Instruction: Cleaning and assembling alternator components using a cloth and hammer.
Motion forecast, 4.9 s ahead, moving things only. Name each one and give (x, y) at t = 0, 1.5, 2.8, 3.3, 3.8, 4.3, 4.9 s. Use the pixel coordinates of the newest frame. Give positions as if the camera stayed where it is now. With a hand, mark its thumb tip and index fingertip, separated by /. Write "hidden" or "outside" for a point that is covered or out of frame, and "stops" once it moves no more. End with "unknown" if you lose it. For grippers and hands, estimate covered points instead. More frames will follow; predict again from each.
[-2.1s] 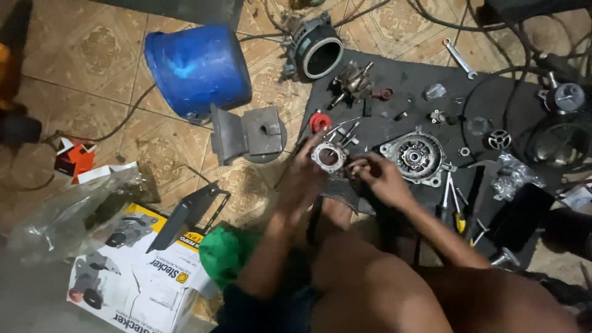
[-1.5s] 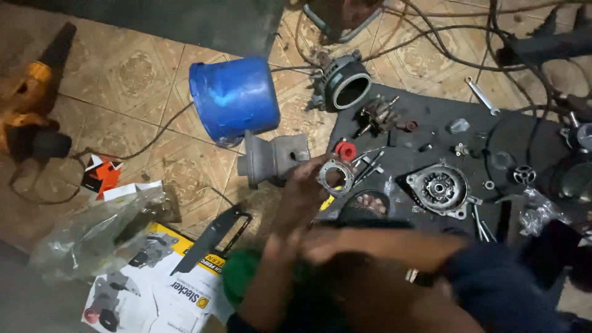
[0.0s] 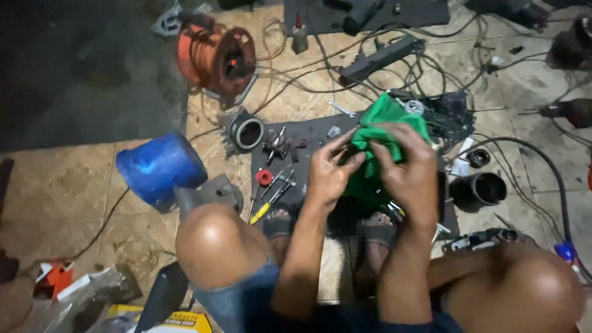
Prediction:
green cloth: (384, 143) (300, 122) (322, 135) (333, 100) (336, 120) (330, 136) (324, 122)
metal bearing retainer ring: (350, 153) (321, 142) (333, 160) (344, 164) (338, 160) (327, 153) (330, 156)
left hand: (366, 161)/(354, 137) (320, 157)/(311, 129) (328, 176)/(323, 139) (344, 181)/(345, 154) (334, 174)/(317, 126) (321, 163)/(297, 125) (324, 166)/(300, 130)
right hand: (375, 146)/(374, 136) (367, 143)/(372, 134) (349, 167)/(356, 156) (356, 143)/(367, 139) (352, 144)/(364, 141) (349, 168)/(350, 154) (358, 146)/(369, 141)

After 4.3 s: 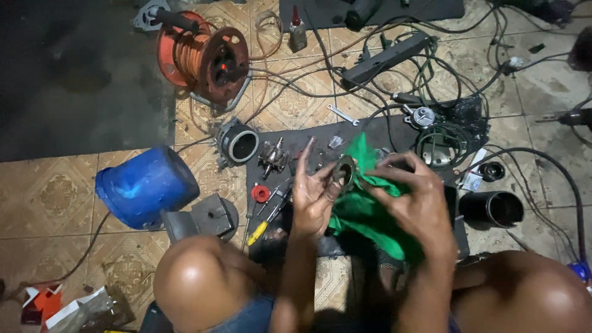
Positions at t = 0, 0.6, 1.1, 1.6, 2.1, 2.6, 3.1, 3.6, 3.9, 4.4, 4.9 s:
green cloth: (375, 203) (375, 202) (371, 214) (365, 224) (342, 239) (347, 234) (377, 171) (354, 212) (356, 209) (361, 202) (363, 186)
metal bearing retainer ring: (343, 175) (347, 178) (342, 173) (339, 187) (326, 189) (331, 184) (336, 183) (329, 181) (337, 184) (349, 191) (361, 224)
left hand: (338, 187)/(310, 141) (341, 191)/(313, 146) (354, 194)/(293, 141) (357, 204)/(305, 143) (363, 219)/(334, 162) (345, 200)/(328, 159) (340, 199)/(327, 164) (332, 200)/(323, 161) (341, 199)/(337, 164) (361, 206)/(356, 174) (333, 178)/(326, 162)
right hand: (368, 192)/(370, 177) (379, 168)/(391, 163) (387, 168)/(385, 165) (364, 183)/(361, 179) (351, 186)/(346, 188) (350, 179)/(352, 187) (358, 179)/(362, 172) (347, 194)/(352, 188) (345, 201)/(349, 194) (365, 191)/(358, 181) (383, 159)/(389, 159)

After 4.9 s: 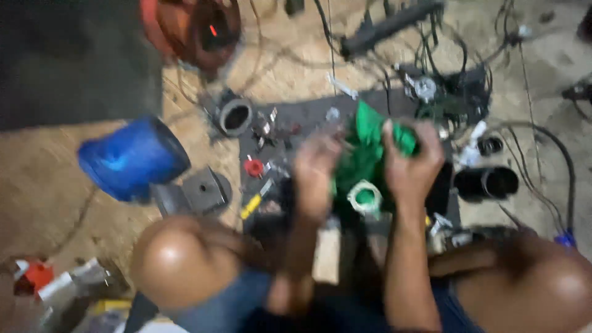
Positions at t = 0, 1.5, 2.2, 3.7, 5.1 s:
green cloth: (368, 157) (337, 162) (335, 162) (409, 148) (372, 190)
metal bearing retainer ring: (364, 197) hidden hidden (323, 173) (351, 158)
left hand: (336, 148)/(330, 131) (306, 154)/(299, 130) (362, 168)/(362, 153) (313, 175)/(303, 167) (350, 160)/(349, 154)
right hand: (391, 129)/(399, 129) (360, 134)/(371, 129) (373, 131)/(377, 136) (481, 128)/(479, 124) (366, 148)/(373, 152)

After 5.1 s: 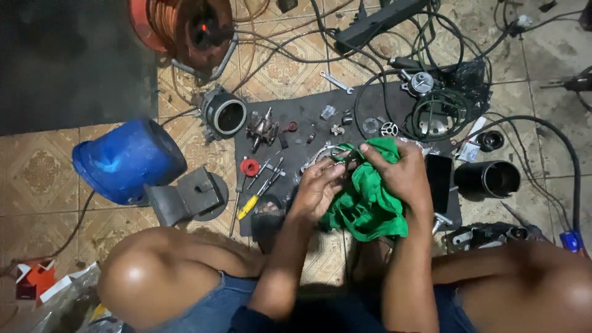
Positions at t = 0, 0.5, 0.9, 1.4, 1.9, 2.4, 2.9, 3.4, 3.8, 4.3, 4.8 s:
green cloth: (368, 196) (361, 180) (337, 198) (352, 189) (358, 193) (356, 198) (349, 202) (343, 210) (348, 196) (351, 201) (337, 209)
metal bearing retainer ring: (346, 163) (330, 152) (314, 150) (325, 154) (332, 156) (334, 160) (325, 162) stops
left hand: (345, 165)/(345, 158) (324, 157)/(327, 133) (317, 164)/(311, 141) (317, 165)/(314, 138) (325, 167)/(324, 135) (326, 175)/(325, 142) (316, 179)/(312, 145) (315, 178)/(310, 143) (319, 182)/(313, 143) (317, 181)/(314, 142) (321, 183)/(317, 147)
right hand: (362, 153)/(369, 157) (376, 145)/(385, 128) (334, 177)/(321, 158) (357, 187)/(338, 165) (381, 176)/(367, 155) (373, 176)/(358, 160) (360, 181)/(348, 162) (352, 211)/(335, 177) (356, 196)/(346, 166) (365, 186)/(366, 158) (343, 205)/(336, 171)

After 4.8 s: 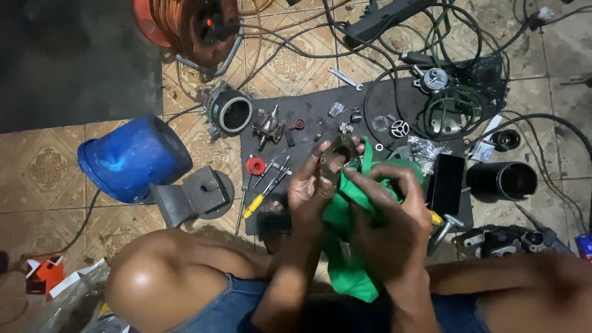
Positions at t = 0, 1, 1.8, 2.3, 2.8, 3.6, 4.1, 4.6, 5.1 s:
green cloth: (350, 213) (378, 202) (405, 192) (367, 101) (367, 101) (357, 103) (408, 99) (246, 137) (125, 173)
metal bearing retainer ring: (338, 159) (343, 164) (339, 148) (350, 155) (336, 153) (318, 178) stops
silver alternator housing: hidden hidden (339, 169) (339, 169) (339, 169) (339, 169) (339, 169) (339, 169) (334, 154)
left hand: (332, 184)/(327, 145) (334, 185)/(350, 158) (347, 166)/(312, 132) (362, 173)/(317, 143) (348, 170)/(281, 139) (320, 175)/(316, 176) (313, 151)/(305, 149) (231, 163)/(206, 159) (156, 176)/(107, 186)
right hand: (354, 207)/(349, 172) (378, 186)/(396, 159) (418, 151)/(436, 136) (381, 154)/(380, 143) (370, 175)/(353, 157) (368, 147)/(374, 138) (424, 132)/(450, 116) (263, 197)/(252, 170) (320, 172)/(336, 140)

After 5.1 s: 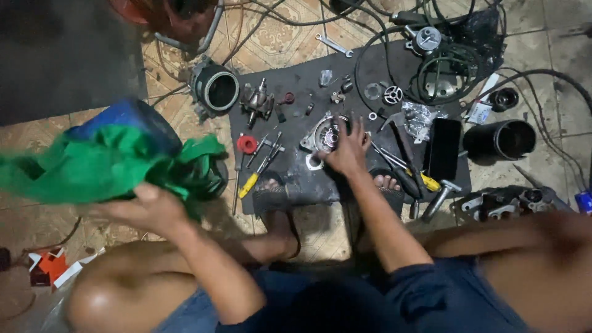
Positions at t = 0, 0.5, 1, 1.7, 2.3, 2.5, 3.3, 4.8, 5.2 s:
green cloth: (111, 166) (194, 168) stops
metal bearing retainer ring: (314, 162) (314, 162) (314, 162) (346, 114) (353, 114) stops
silver alternator housing: (330, 135) (330, 131) (359, 125) (364, 152) (329, 151) stops
T-shaped steel tool: (440, 197) (440, 197) (440, 197) (440, 197) (440, 197) (440, 197) (440, 197) (453, 197) (450, 211)
left hand: (142, 169)/(91, 183) (268, 144)/(271, 145) (312, 172)/(304, 161) (333, 118)/(328, 116) (296, 139)/(293, 139) (287, 138)/(282, 135) (346, 190)/(355, 176) (379, 184)/(382, 169) (361, 170)/(343, 135)
right hand: (317, 153)/(332, 119) (311, 139)/(320, 132) (381, 137)/(382, 134) (399, 159)/(392, 160) (369, 150)/(369, 147) (366, 152)/(367, 150) (400, 152)/(403, 148) (446, 201)/(454, 202) (436, 215)/(438, 217)

